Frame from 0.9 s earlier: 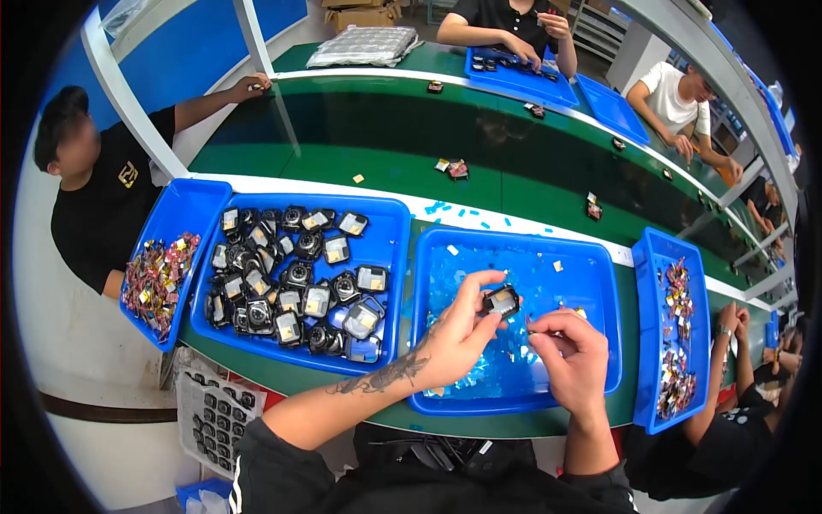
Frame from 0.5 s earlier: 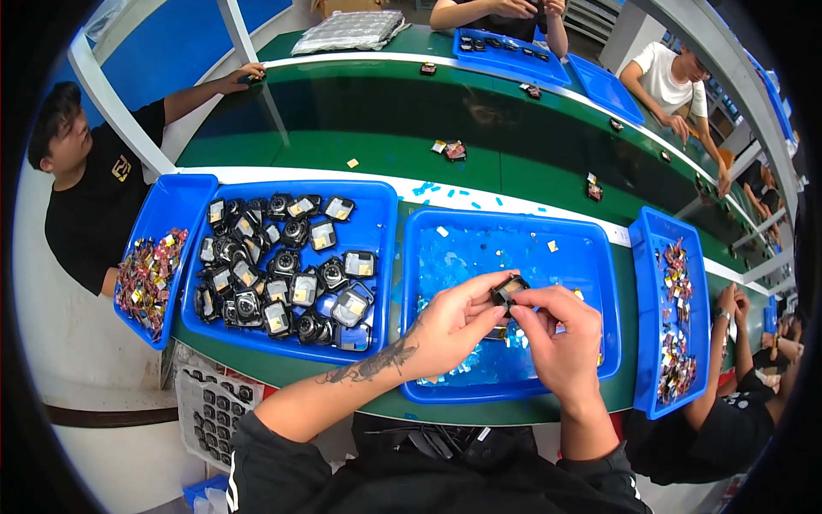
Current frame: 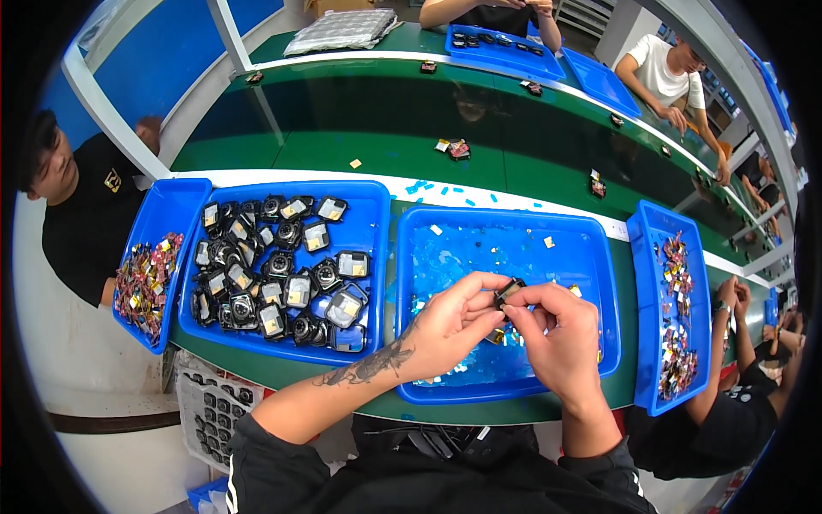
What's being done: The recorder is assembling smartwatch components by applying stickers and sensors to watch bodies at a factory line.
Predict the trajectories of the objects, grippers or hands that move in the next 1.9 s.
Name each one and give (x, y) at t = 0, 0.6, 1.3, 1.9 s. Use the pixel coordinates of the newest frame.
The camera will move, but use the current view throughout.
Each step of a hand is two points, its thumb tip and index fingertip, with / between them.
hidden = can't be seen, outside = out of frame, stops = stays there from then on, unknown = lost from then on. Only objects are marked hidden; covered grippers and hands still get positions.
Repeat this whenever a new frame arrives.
black smartwatch body: (509, 294) (501, 281) (505, 297) (507, 327)
red circuit board with yellow-edged battery: (498, 335) (498, 335) (515, 328) (512, 317)
left hand: (497, 317)/(508, 286) (487, 302)/(493, 262) (493, 324)/(522, 305) (503, 337)/(511, 326)
right hand: (513, 310)/(516, 304) (530, 321)/(544, 306) (521, 325)/(520, 315) (527, 333)/(530, 321)

